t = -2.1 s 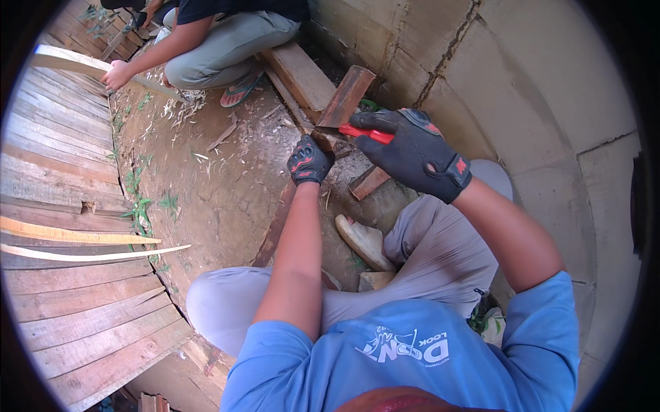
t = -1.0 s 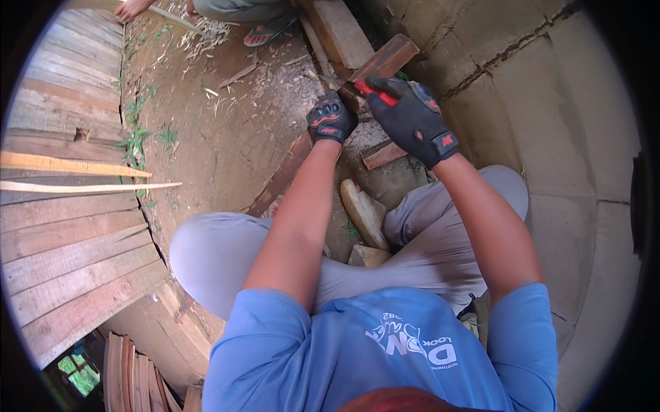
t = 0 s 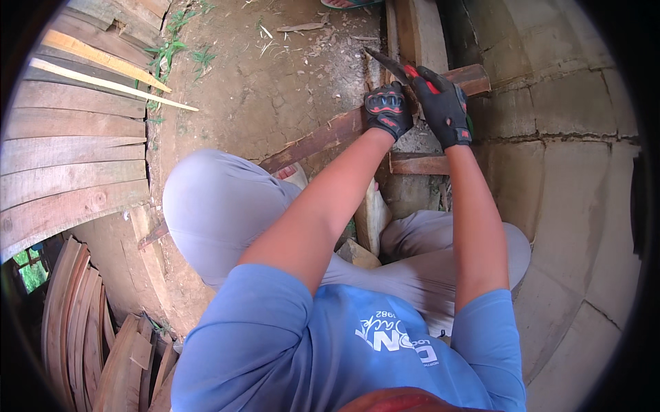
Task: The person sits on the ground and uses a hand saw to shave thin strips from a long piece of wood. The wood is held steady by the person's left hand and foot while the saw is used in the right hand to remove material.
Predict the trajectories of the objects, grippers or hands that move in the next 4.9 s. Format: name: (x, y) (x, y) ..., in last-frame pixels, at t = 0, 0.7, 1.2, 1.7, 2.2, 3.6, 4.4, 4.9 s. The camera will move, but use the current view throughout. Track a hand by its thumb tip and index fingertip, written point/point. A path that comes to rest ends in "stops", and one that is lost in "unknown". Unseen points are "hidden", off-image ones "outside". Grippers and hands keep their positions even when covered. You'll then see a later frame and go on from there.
hand saw with red handle: (396, 70) (398, 62) (403, 56) (420, 68) (451, 101) (387, 45) (390, 42) (422, 70)
long tapered piece of wood: (322, 138) (315, 141) (310, 144) (308, 131) (309, 116) (305, 117) (304, 120) (301, 114)
left hand: (405, 106)/(398, 95) (405, 114)/(397, 103) (407, 114)/(402, 109) (403, 97)/(403, 102) (402, 93)/(387, 85) (397, 82)/(388, 73) (409, 99)/(387, 81) (407, 92)/(388, 77)
right hand: (418, 80)/(421, 70) (427, 83)/(425, 71) (435, 80)/(433, 68) (463, 105)/(463, 87) (489, 152)/(489, 132) (411, 45)/(412, 38) (413, 60)/(414, 48) (464, 103)/(463, 86)

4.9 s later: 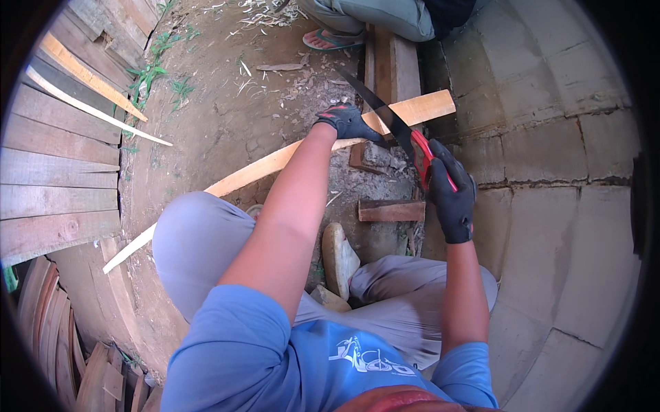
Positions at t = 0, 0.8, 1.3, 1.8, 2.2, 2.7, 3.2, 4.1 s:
hand saw with red handle: (398, 128) (419, 178) (408, 148) (394, 129) (390, 127) (379, 117) (369, 104) (377, 102)
right hand: (436, 162)/(437, 144) (446, 226)/(454, 196) (434, 171)/(438, 153) (417, 136)/(425, 125) (414, 142)/(417, 130) (399, 131)/(405, 122) (381, 112)/(387, 103) (392, 141)/(397, 123)

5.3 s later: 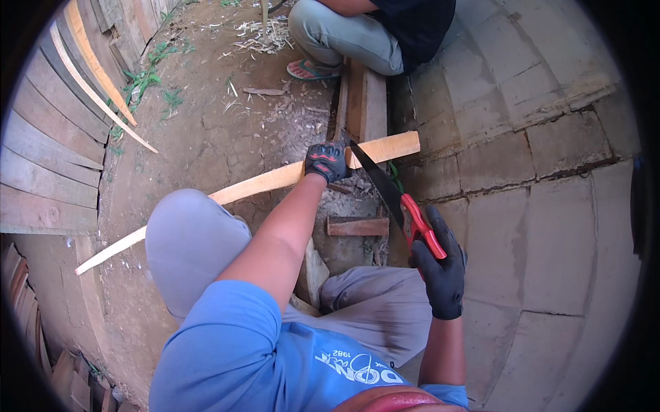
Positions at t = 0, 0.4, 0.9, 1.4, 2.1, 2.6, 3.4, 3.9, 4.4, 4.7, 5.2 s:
hand saw with red handle: (390, 194) (396, 197) (404, 198) (396, 195) (376, 166) (365, 150) (345, 131) stops
right hand: (419, 241)/(429, 211) (417, 230)/(424, 210) (412, 234)/(417, 212) (408, 236)/(416, 215) (392, 190)/(393, 176) (378, 164)/(380, 155) (357, 138)/(361, 133) (361, 138)/(362, 131) (361, 165)/(363, 151) (365, 165)/(367, 154) (371, 151)/(373, 145)

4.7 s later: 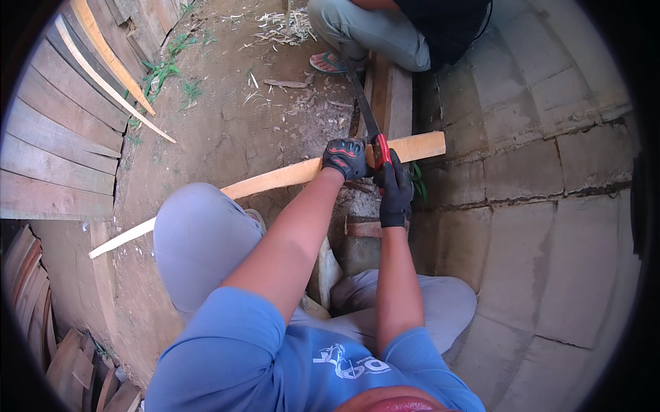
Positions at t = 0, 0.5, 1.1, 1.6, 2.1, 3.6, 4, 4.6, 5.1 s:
hand saw with red handle: (371, 126) (370, 128) (413, 204) (420, 205) (402, 172) (374, 145) (368, 138) (367, 129) (373, 135)
left hand: (372, 167)/(357, 152) (371, 172)/(363, 157) (367, 164)/(364, 156) (369, 171)/(363, 157) (369, 170)/(362, 156) (370, 167)/(360, 149) (372, 165)/(370, 132) (372, 168)/(360, 156) (369, 174)/(355, 154)
right hand: (386, 165)/(390, 154) (393, 150)/(395, 144) (447, 244)/(450, 226) (453, 239)/(457, 218) (432, 187)/(435, 174) (394, 144)/(401, 137) (384, 136)/(390, 130) (389, 148)/(389, 138) (389, 172)/(391, 157)

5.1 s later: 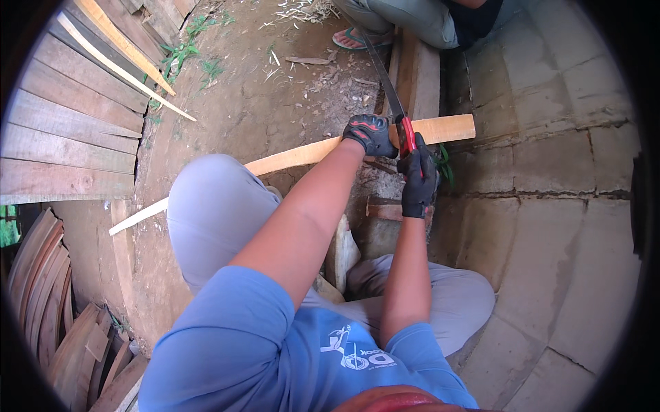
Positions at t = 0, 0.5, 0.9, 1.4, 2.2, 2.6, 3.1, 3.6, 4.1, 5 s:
hand saw with red handle: (397, 110) (401, 118) (430, 182) (434, 166) (411, 131) (402, 123) (401, 125) (399, 119) stops
left hand: (394, 152)/(380, 131) (397, 150)/(383, 131) (396, 150)/(384, 131) (397, 149)/(385, 130) (393, 137)/(384, 128) (397, 149)/(384, 126) (398, 151)/(385, 127) (388, 140)/(383, 123) (377, 140)/(373, 132) (387, 141)/(383, 130)
right hand: (414, 150)/(416, 135) (421, 158)/(421, 149) (452, 235)/(463, 207) (467, 196)/(473, 177) (439, 135)/(444, 128) (424, 123)/(431, 116) (420, 128)/(428, 121) (416, 129)/(422, 123) (419, 159)/(422, 146) (421, 137)/(426, 128)

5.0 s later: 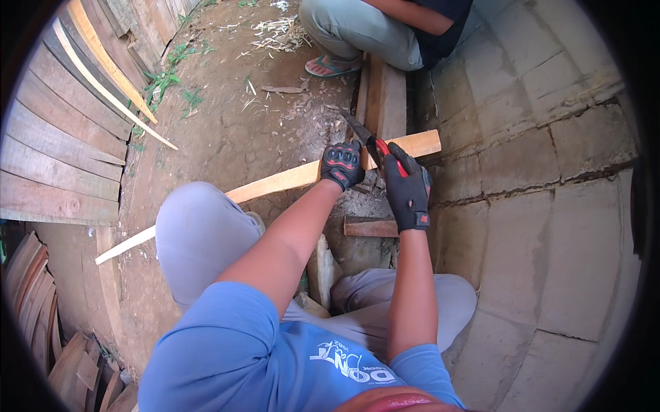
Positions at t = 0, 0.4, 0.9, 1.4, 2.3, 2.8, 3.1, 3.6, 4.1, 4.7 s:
hand saw with red handle: (369, 141) (373, 145) (370, 135) (375, 147) (397, 184) (394, 166) (384, 167) (391, 165) (390, 169) (386, 151)
right hand: (390, 156)/(394, 147) (395, 172)/(397, 160) (390, 171)/(393, 156) (393, 173)/(396, 161) (426, 221)/(428, 204) (422, 192)/(424, 180) (415, 188)/(417, 175) (420, 187)/(422, 174) (416, 197)/(418, 183) (414, 171)/(414, 161)

